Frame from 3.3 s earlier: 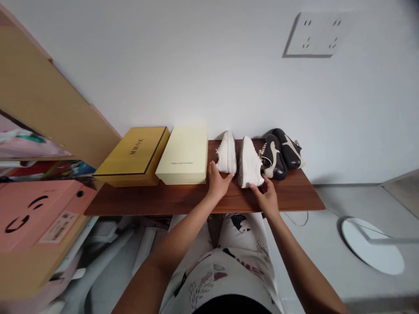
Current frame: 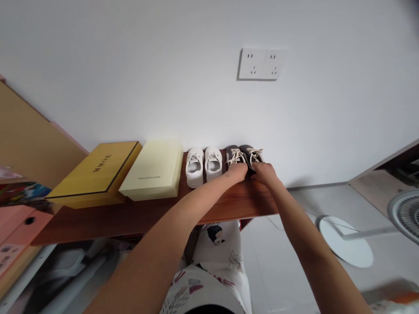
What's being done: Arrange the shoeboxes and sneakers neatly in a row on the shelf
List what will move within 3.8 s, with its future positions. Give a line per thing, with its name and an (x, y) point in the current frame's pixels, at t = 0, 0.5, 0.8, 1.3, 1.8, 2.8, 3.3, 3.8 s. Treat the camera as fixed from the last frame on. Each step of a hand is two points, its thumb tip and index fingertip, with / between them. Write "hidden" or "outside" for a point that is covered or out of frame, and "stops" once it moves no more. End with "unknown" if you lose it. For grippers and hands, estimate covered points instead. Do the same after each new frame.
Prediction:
mustard yellow shoebox: (97, 173) (97, 173) (97, 173) (98, 171) (70, 163) (102, 175) stops
cream shoebox: (153, 169) (153, 169) (153, 169) (155, 171) (144, 171) (154, 171) stops
left hand: (243, 181)/(244, 171) (234, 221)/(240, 204) (150, 206)/(149, 201) (75, 191)/(74, 200) (85, 195)/(70, 193) (113, 214)/(111, 207) (202, 177)/(203, 173) (189, 169)/(192, 170)
right hand: (254, 177)/(254, 170) (242, 194)/(245, 182) (201, 219)/(204, 211) (159, 184)/(163, 192) (115, 197)/(119, 187) (171, 209)/(169, 202) (207, 177)/(211, 175) (228, 170)/(227, 172)

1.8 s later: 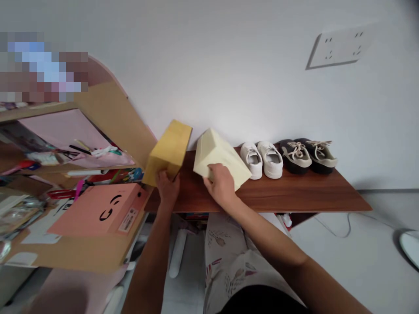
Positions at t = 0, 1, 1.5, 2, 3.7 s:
mustard yellow shoebox: (168, 154) (183, 164) stops
white sneaker: (252, 160) (252, 160) (252, 156) (259, 152) (258, 160)
white sneaker: (270, 159) (270, 159) (271, 155) (279, 155) (280, 158)
left hand: (179, 177)/(171, 175) (199, 193)/(196, 187) (264, 168)/(263, 164) (253, 160)/(254, 161) (301, 174)/(292, 167)
right hand: (207, 178)/(208, 171) (243, 193)/(241, 188) (268, 168)/(270, 167) (295, 161)/(290, 164) (337, 166)/(347, 167)

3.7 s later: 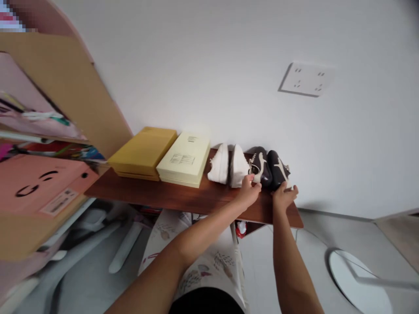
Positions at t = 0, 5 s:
mustard yellow shoebox: (144, 153) (131, 146)
left hand: (252, 185)/(248, 177) (101, 153)/(104, 151)

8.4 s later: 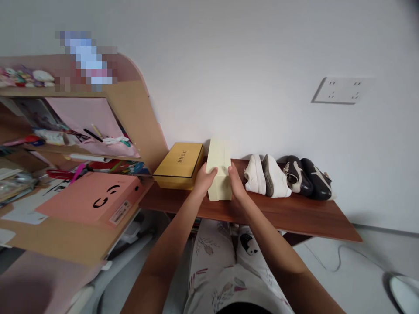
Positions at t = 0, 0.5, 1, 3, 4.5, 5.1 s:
cream shoebox: (219, 168) (228, 167) (222, 173) (222, 167) stops
white sneaker: (255, 175) (255, 175) (255, 175) (256, 171) (250, 168) (250, 173)
left hand: (217, 169)/(214, 164) (213, 183)/(215, 184) (205, 179)/(203, 177) (264, 190)/(252, 180) (263, 186)/(264, 175) (310, 192)/(302, 184)

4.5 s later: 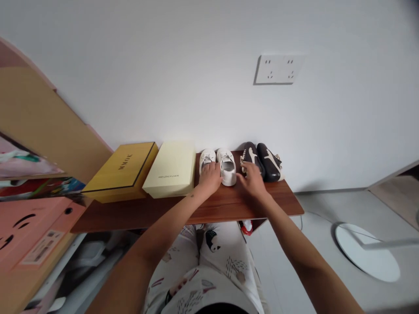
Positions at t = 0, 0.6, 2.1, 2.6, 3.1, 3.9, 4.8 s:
mustard yellow shoebox: (122, 171) (122, 171) (122, 171) (123, 170) (108, 165) (134, 170) (131, 170)
left hand: (220, 180)/(221, 169) (264, 178)/(258, 171) (218, 215)/(222, 215) (107, 182)/(108, 188) (117, 183)/(105, 184) (142, 201)/(139, 203) (201, 194)/(200, 185)
right hand: (236, 177)/(237, 168) (271, 172)/(277, 170) (252, 207)/(253, 200) (182, 189)/(186, 192) (162, 182)/(172, 180) (164, 200)/(164, 199) (225, 180)/(232, 173)

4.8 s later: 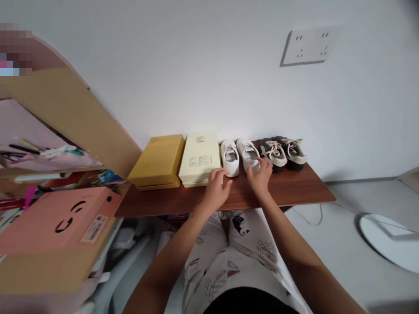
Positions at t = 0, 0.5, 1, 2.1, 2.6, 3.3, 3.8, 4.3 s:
left hand: (228, 181)/(227, 173) (233, 161)/(231, 163) (245, 184)/(233, 176) (286, 178)/(275, 165) (225, 208)/(226, 210) (222, 217)/(222, 222) (116, 183)/(120, 183) (123, 166)/(128, 169)
right hand: (249, 168)/(256, 161) (259, 164)/(265, 164) (274, 178)/(282, 171) (310, 154)/(312, 151) (312, 159)/(315, 156) (288, 198)/(289, 196) (176, 211)/(174, 199) (156, 160)/(170, 153)

